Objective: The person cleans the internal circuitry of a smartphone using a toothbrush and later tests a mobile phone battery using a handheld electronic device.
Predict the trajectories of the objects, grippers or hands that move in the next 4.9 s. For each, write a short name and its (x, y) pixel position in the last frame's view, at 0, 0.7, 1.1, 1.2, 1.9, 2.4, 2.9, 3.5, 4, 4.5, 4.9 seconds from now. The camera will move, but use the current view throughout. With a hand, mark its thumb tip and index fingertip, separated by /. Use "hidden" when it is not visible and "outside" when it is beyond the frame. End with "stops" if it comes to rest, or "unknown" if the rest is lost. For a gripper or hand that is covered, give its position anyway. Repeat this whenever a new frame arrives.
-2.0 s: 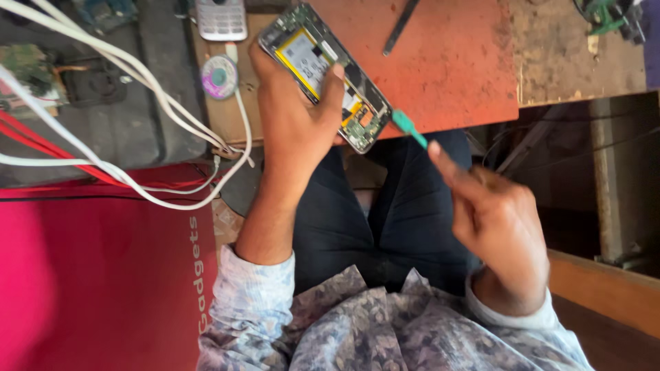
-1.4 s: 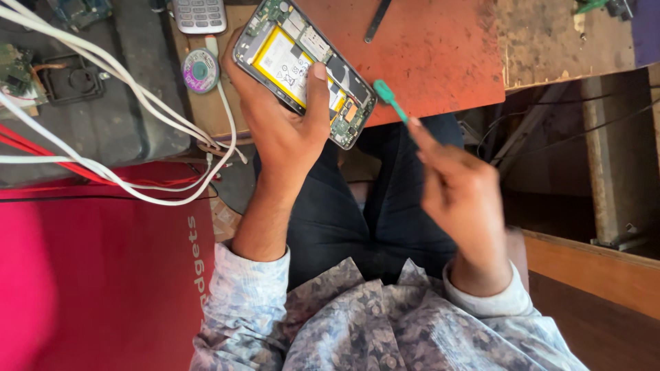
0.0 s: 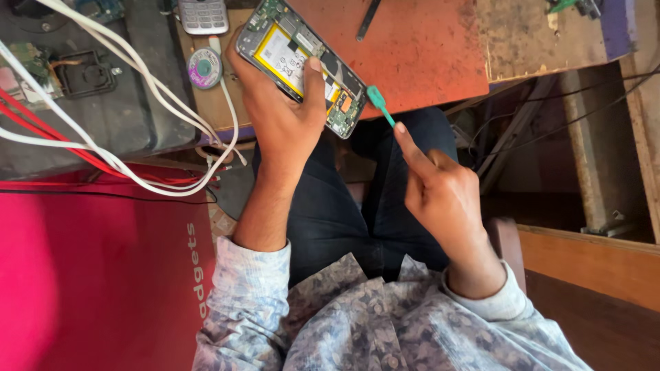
opened smartphone with exposed battery: (302, 67) (303, 66) (303, 66) (303, 64) (293, 79) (287, 88) (285, 87) (286, 88) (291, 82) (300, 78) (297, 26)
green toothbrush: (393, 124) (397, 122) (391, 110) (397, 118) (379, 122) (373, 131) (376, 141) (373, 139) (372, 111) (377, 108) (376, 55)
left hand: (312, 63)/(260, 32) (313, 60)/(259, 32) (313, 61)/(257, 29) (313, 61)/(256, 29) (306, 71)/(249, 58) (301, 77)/(235, 60) (300, 75)/(235, 60) (300, 75)/(235, 61) (304, 72)/(240, 55) (312, 70)/(255, 54) (306, 29)/outside
right hand: (414, 165)/(396, 126) (417, 160)/(403, 123) (409, 150)/(397, 111) (413, 156)/(404, 119) (395, 160)/(386, 119) (391, 174)/(378, 132) (392, 185)/(381, 140) (390, 183)/(380, 139) (385, 157)/(377, 113) (391, 154)/(382, 110) (401, 89)/(387, 78)

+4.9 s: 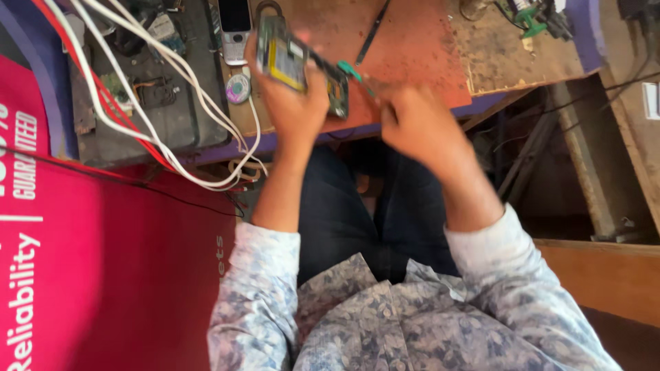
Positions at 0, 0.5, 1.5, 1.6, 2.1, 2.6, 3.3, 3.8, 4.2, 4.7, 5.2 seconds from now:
opened smartphone with exposed battery: (303, 66) (307, 71) (318, 69) (320, 66) (319, 63) (317, 70) (317, 74) (312, 66) (316, 73) (317, 81) (315, 81)
green toothbrush: (364, 82) (384, 77) (391, 78) (382, 78) (382, 82) (376, 80) (383, 121) (378, 107) (375, 97) (377, 125) (377, 124)
left hand: (310, 68)/(261, 34) (331, 71)/(287, 35) (351, 97)/(293, 23) (351, 94)/(295, 24) (346, 90)/(291, 22) (347, 94)/(290, 31) (350, 100)/(296, 35) (344, 96)/(286, 31) (348, 100)/(297, 36) (350, 106)/(293, 47) (352, 111)/(294, 50)
right hand: (387, 106)/(375, 100) (392, 97)/(381, 71) (398, 99)/(395, 69) (391, 104)/(386, 72) (389, 106)/(385, 75) (385, 115)/(377, 81) (395, 151)/(386, 121) (390, 148)/(383, 113) (383, 134)/(378, 97) (386, 153)/(383, 120) (391, 154)/(386, 123)

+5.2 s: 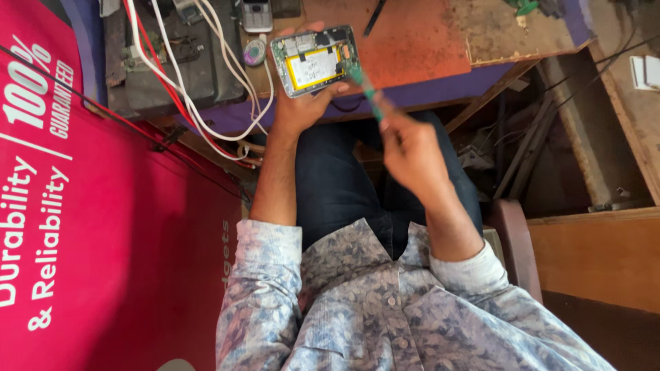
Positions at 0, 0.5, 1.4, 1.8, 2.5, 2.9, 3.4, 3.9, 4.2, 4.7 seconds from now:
opened smartphone with exposed battery: (315, 61) (321, 61) (366, 106) (326, 92) (326, 88) stops
green toothbrush: (371, 97) (391, 91) (395, 85) (366, 75) (366, 115) (350, 68) (342, 60) (348, 65) (348, 63) (380, 138)
left hand: (349, 90)/(296, 32) (355, 93)/(299, 35) (373, 101)/(373, 80) (323, 78)/(315, 63) (325, 73)/(313, 56) (325, 71)/(313, 51) stops
right hand: (386, 125)/(379, 96) (386, 115)/(397, 94) (385, 108)/(387, 91) (377, 97)/(373, 65) (383, 145)/(369, 117) (362, 102)/(353, 67) (356, 92)/(345, 63) (362, 95)/(350, 64) (365, 96)/(352, 63) (396, 171)/(383, 140)

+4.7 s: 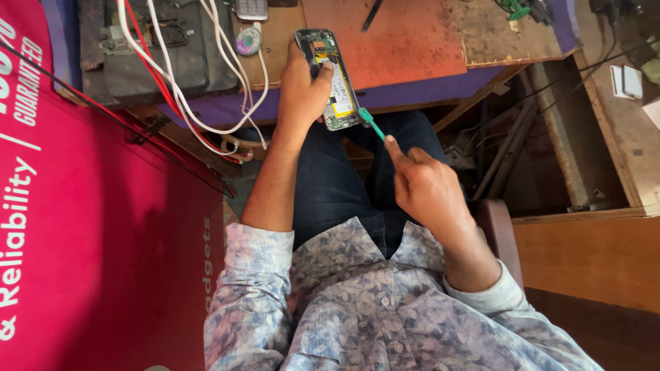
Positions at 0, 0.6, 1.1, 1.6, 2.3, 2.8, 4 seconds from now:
opened smartphone with exposed battery: (329, 79) (326, 80) (319, 58) (305, 57) (301, 57) (304, 56) (302, 68)
green toothbrush: (384, 137) (354, 69) (412, 125) (359, 71) (376, 117) (392, 114) (394, 94)
left hand: (326, 64)/(312, 43) (324, 66)/(311, 44) (320, 50)/(293, 26) (304, 54)/(269, 45) (301, 59)/(262, 50) (304, 57)/(268, 49) (303, 65)/(255, 33)
right hand: (399, 171)/(387, 139) (371, 107)/(360, 70) (421, 156)/(416, 129) (371, 105)/(363, 69) (388, 127)/(379, 103) (398, 130)/(392, 106) (402, 124)/(396, 96)

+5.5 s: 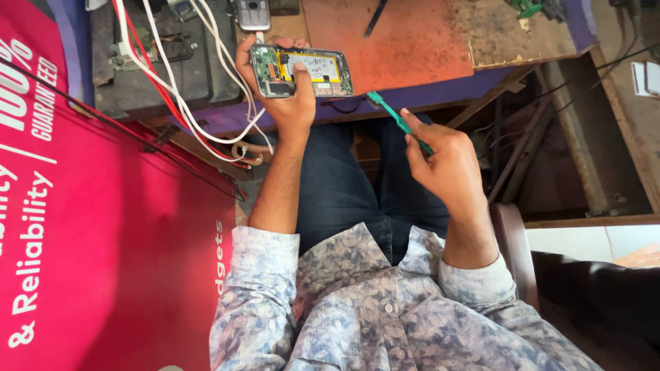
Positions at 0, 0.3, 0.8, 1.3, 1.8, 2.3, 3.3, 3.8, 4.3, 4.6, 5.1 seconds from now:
opened smartphone with exposed battery: (301, 72) (300, 72) (303, 78) (302, 77) (326, 84) (343, 95) (349, 97) (342, 91) (312, 84) stops
green toothbrush: (400, 123) (384, 149) (353, 121) (368, 116) (331, 133) (336, 132) (357, 104) (364, 102) (372, 126) (370, 101) (376, 118)
left hand: (302, 67)/(255, 39) (302, 68)/(254, 38) (305, 67)/(256, 50) (294, 90)/(254, 45) (228, 95)/(280, 48) (241, 104)/(313, 51) (268, 92)/(325, 55) (256, 87)/(310, 53) (227, 86)/(273, 47) (230, 86)/(275, 46) (235, 84)/(278, 46)
right hand: (410, 141)/(405, 111) (394, 154)/(382, 132) (365, 157)/(357, 127) (378, 152)/(372, 119) (349, 162)/(336, 134) (353, 162)/(340, 133) (368, 141)/(362, 108) (373, 140)/(368, 107) (383, 160)/(377, 130) (376, 133)/(373, 99) (388, 142)/(384, 133)

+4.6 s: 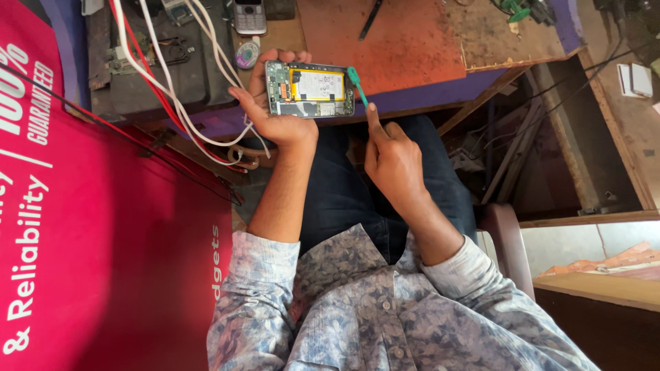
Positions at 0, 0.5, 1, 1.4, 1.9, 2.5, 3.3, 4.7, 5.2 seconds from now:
opened smartphone with exposed battery: (309, 90) (309, 85) (312, 83) (314, 86) (335, 69) (346, 61) stops
green toothbrush: (366, 104) (372, 121) (364, 127) (381, 122) (365, 72) (382, 67) (415, 67) (342, 74) (389, 61)
left hand: (227, 92)/(271, 52) (232, 90)/(274, 52) (239, 90)/(279, 50) (243, 87)/(276, 53) (291, 61)/(295, 34) (361, 83)/(323, 25) (349, 81)/(308, 25) (355, 89)/(328, 27) (354, 87)/(327, 29)
right hand: (373, 135)/(369, 102) (385, 144)/(381, 136) (371, 167)/(362, 154) (388, 150)/(384, 121) (366, 97)/(370, 69) (381, 91)/(389, 63) (414, 85)/(427, 54) (360, 111)/(349, 77) (396, 94)/(395, 60)

